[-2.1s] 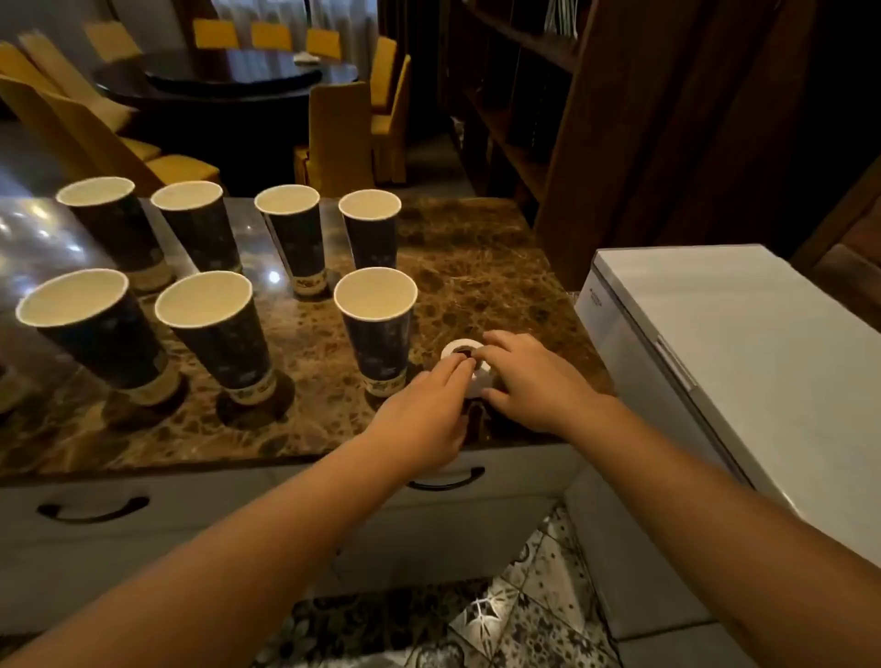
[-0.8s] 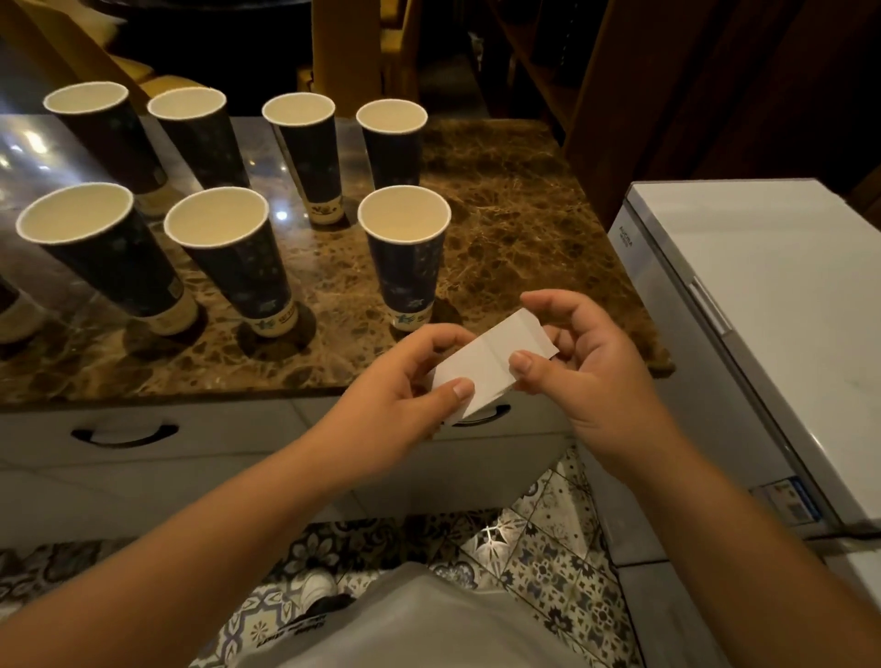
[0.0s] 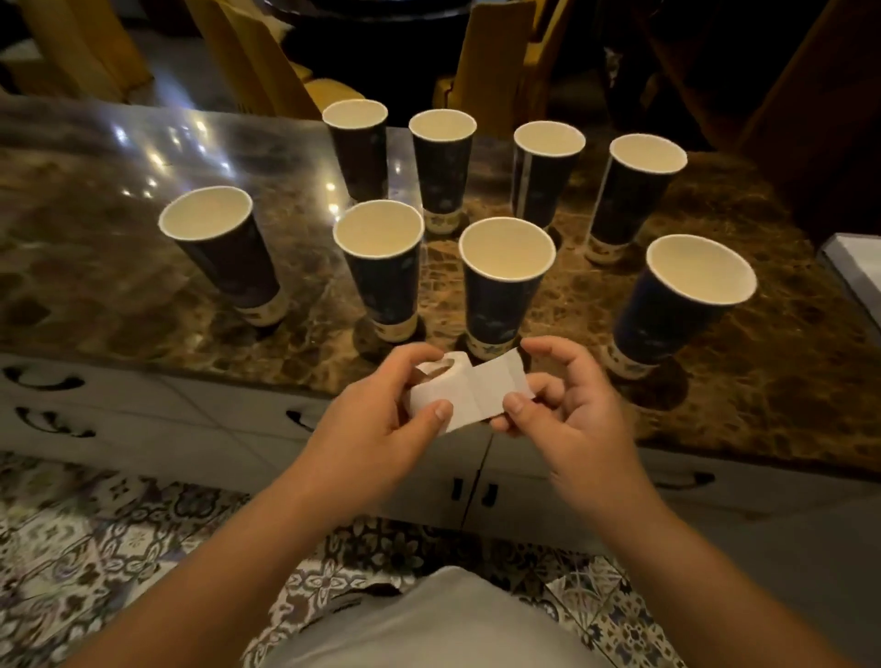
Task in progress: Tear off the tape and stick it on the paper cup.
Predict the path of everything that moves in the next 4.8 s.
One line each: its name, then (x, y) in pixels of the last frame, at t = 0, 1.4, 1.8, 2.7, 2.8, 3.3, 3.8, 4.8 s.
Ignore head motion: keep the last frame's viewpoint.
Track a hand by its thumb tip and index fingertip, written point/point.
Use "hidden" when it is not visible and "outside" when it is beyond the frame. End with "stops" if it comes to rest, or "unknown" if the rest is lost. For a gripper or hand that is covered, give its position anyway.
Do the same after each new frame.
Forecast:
white sticker tape roll: (443, 388) (417, 359) (415, 355) (419, 367) (420, 366) (424, 360) stops
purple paper cup: (231, 259) (231, 259) (231, 259) (231, 259) (231, 259) (231, 259) (231, 259) (300, 270)
small white tape piece: hidden hidden hidden (463, 365) (473, 363) (439, 365) (418, 376) (242, 333)
left hand: (449, 403)/(452, 355) (420, 373)/(432, 381) (417, 380)/(431, 392) (404, 363)/(418, 367) (403, 359)/(417, 357) (427, 342)/(429, 371) (413, 364)/(410, 376) (258, 296)/(228, 250)
right hand: (504, 396)/(516, 350) (433, 381)/(442, 372) (420, 379)/(425, 377) (477, 361)/(464, 368) (486, 360)/(475, 367) (441, 360)/(446, 361) (421, 359)/(416, 352) (247, 323)/(237, 318)

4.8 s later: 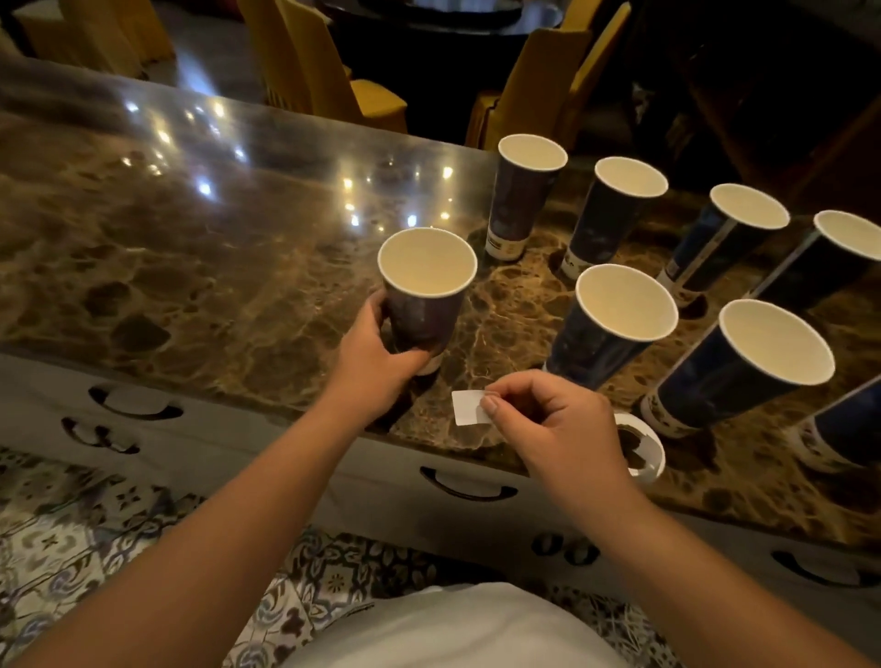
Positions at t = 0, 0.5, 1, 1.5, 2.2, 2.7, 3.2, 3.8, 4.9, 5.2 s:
purple paper cup: (424, 303) (427, 370) (448, 386) (464, 366) (447, 296) stops
small white tape piece: (471, 406) (462, 398) (475, 410) (463, 423) (440, 345) stops
left hand: (441, 348)/(398, 290) (430, 364)/(429, 354) (472, 427)/(450, 375) (463, 435)/(455, 353) (422, 340)/(425, 289) (409, 343)/(387, 291) (603, 504)/(631, 438) (603, 489)/(618, 474) (614, 461)/(627, 457) (622, 465)/(642, 426)
right hand: (484, 398)/(479, 393) (476, 389)/(472, 384) (480, 403)/(487, 396) (471, 411)/(481, 342) (459, 336)/(473, 297) (464, 369)/(487, 319) (637, 493)/(656, 436) (668, 503)/(679, 484) (667, 472)/(666, 453) (636, 468)/(632, 457)

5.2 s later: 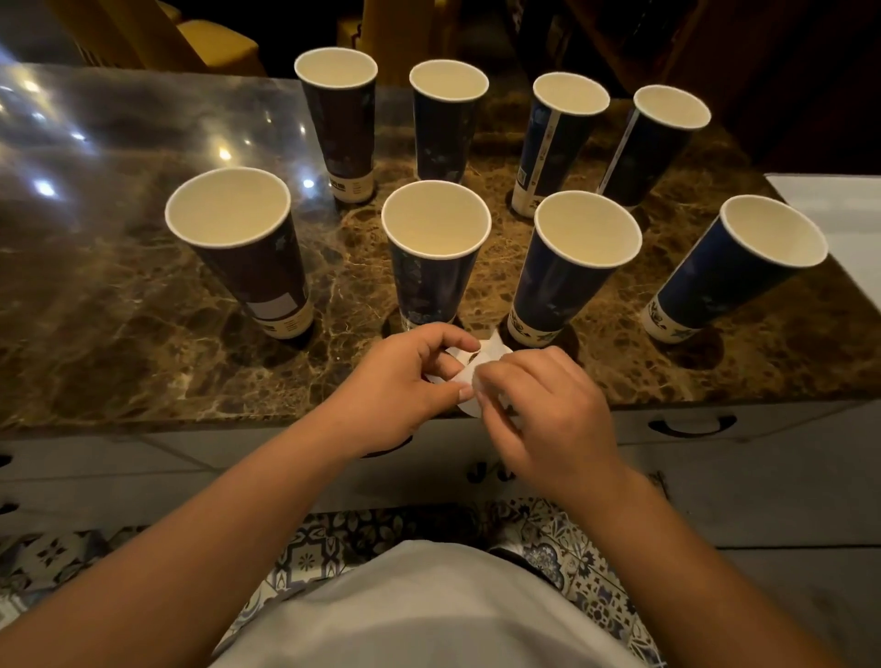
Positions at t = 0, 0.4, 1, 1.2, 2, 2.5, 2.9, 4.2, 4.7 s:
blue paper cup: (434, 256) (434, 256) (434, 256) (434, 256) (434, 256) (434, 256) (422, 251) (424, 299) (413, 237)
small white tape piece: hidden hidden (493, 369) (528, 341) (468, 365) (476, 339) (485, 332) (435, 360) (419, 297)
left hand: (471, 389)/(483, 345) (464, 384)/(470, 346) (459, 378)/(463, 360) (458, 376)/(464, 349) (449, 359)/(452, 369) (424, 316)/(388, 282) (448, 291)/(406, 236) (441, 358)/(413, 262) (414, 294)/(391, 236)
right hand: (481, 388)/(479, 378) (473, 389)/(483, 379) (505, 365)/(499, 375) (547, 341)/(537, 353) (490, 359)/(488, 340) (495, 335)/(492, 339) (505, 330)/(501, 330) (444, 341)/(452, 279) (435, 280)/(445, 228)

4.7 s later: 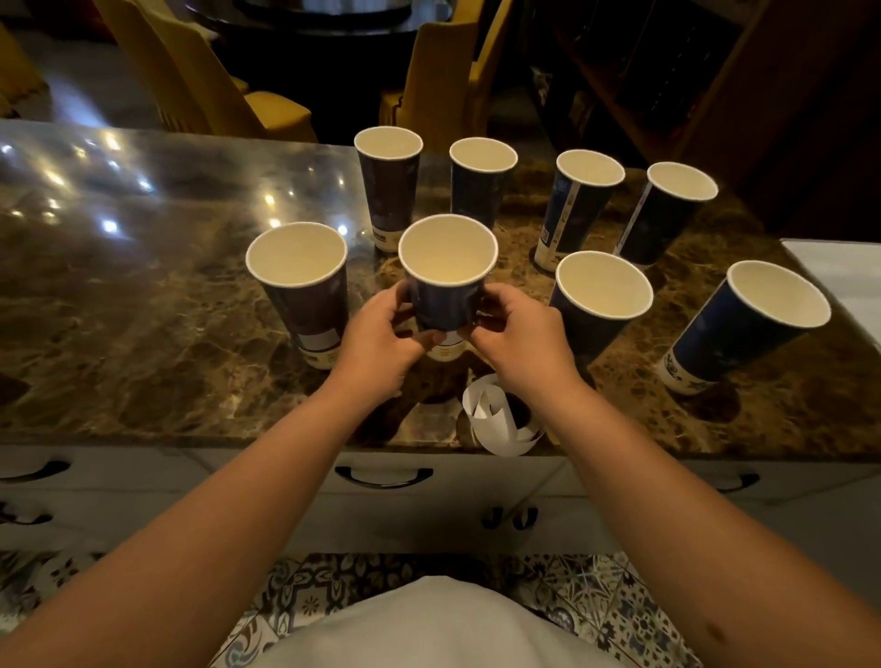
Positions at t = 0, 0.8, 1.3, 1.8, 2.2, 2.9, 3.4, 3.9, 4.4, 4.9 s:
small white tape piece: hidden hidden hidden hidden hidden hidden hidden (519, 381) (520, 368) (499, 383)
left hand: (444, 334)/(427, 283) (467, 429)/(480, 381) (491, 416)/(495, 411) (492, 399)/(504, 392) (495, 397)/(506, 400) (478, 395)/(485, 396) (485, 397)/(497, 401) (470, 384)/(481, 385) (498, 362)/(502, 393) (482, 378)/(486, 395)
right hand: (464, 324)/(475, 279) (484, 438)/(470, 380) (526, 424)/(527, 410) (562, 403)/(582, 364) (544, 414)/(572, 367) (483, 405)/(489, 390) (487, 400)/(490, 398) (534, 378)/(525, 392) (545, 364)/(541, 371) (523, 387)/(524, 358)

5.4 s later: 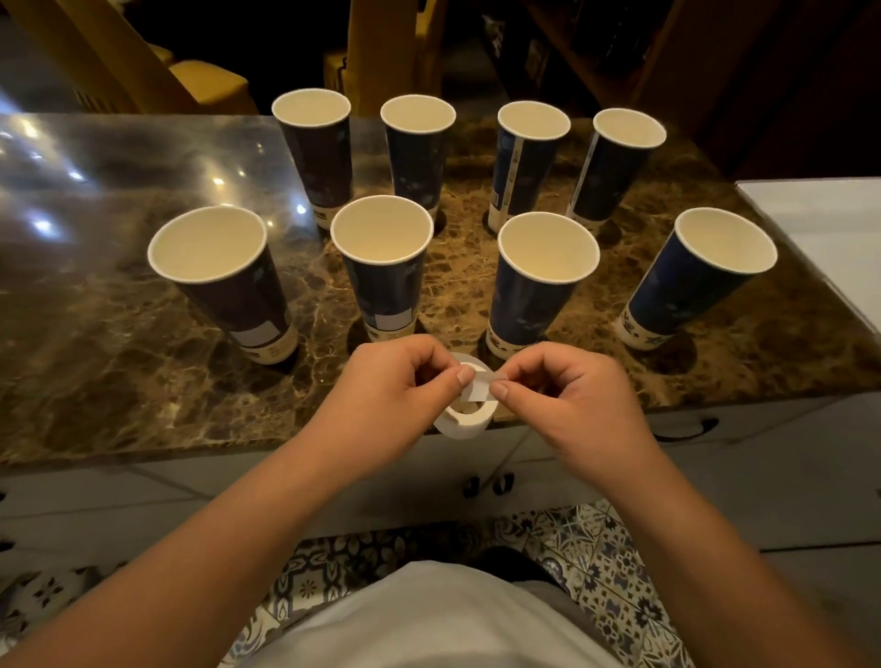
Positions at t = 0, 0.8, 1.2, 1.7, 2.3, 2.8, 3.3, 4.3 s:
blue paper cup: (537, 284) (540, 274) (576, 301) (592, 301) (586, 277) (539, 258) (526, 261) (535, 260)
small white tape piece: (479, 386) (608, 342) (629, 319) (617, 324) (587, 321) (539, 308) (525, 307) (538, 309)
left hand: (471, 369)/(469, 380) (572, 304)/(512, 229) (593, 264)/(558, 265) (622, 336)/(565, 260) (590, 319)/(557, 239) (543, 302)/(517, 231) (513, 300)/(499, 239) (432, 398)/(415, 368)
right hand: (491, 386)/(492, 383) (615, 340)/(621, 340) (626, 320)/(638, 318) (617, 320)/(631, 323) (599, 306)/(603, 258) (559, 304)/(555, 249) (546, 302)/(542, 255) (483, 439)/(462, 415)

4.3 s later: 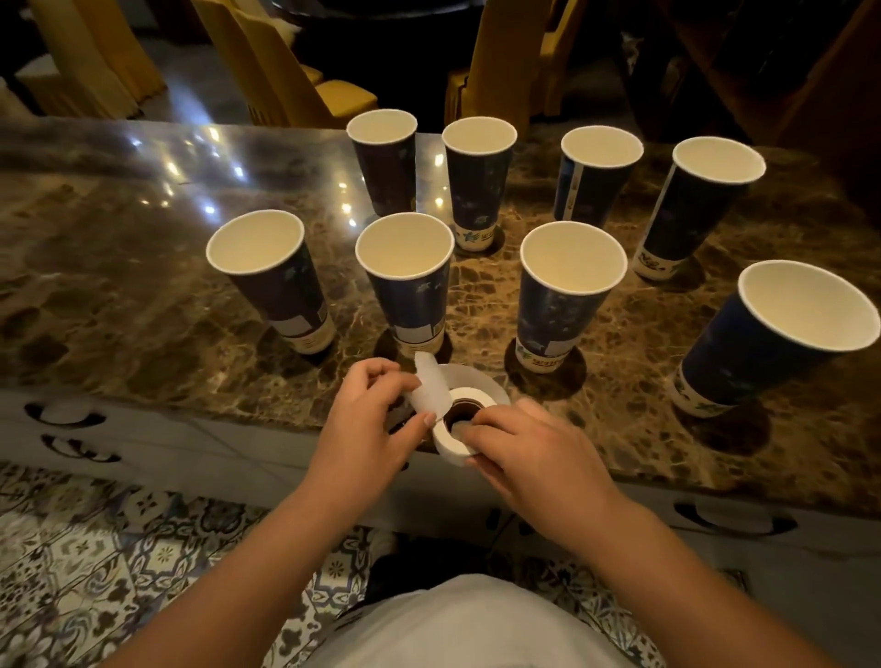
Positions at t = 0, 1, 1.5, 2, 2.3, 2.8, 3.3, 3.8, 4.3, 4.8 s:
white sticker tape roll: (465, 417) (493, 415) (490, 421) (490, 424) (501, 413) (502, 405) (512, 400) (512, 403) (543, 385) (543, 385)
small white tape piece: hidden hidden hidden hidden hidden hidden hidden (543, 388) (549, 381) (538, 419)
left hand: (431, 417)/(422, 383) (492, 422)/(506, 401) (481, 404)/(489, 391) (489, 388)/(499, 356) (475, 394)/(504, 364) (488, 406)/(500, 368) (507, 411)/(511, 387) (494, 395)/(504, 367) (527, 369)/(525, 415) (529, 399)/(528, 414)
right hand: (476, 471)/(460, 441) (540, 402)/(545, 393) (560, 398)/(578, 369) (484, 460)/(495, 434) (515, 443)/(519, 425) (533, 421)/(536, 399) (510, 418)/(503, 411) (563, 388)/(551, 390) (566, 388)/(570, 379) (560, 418)/(571, 376)

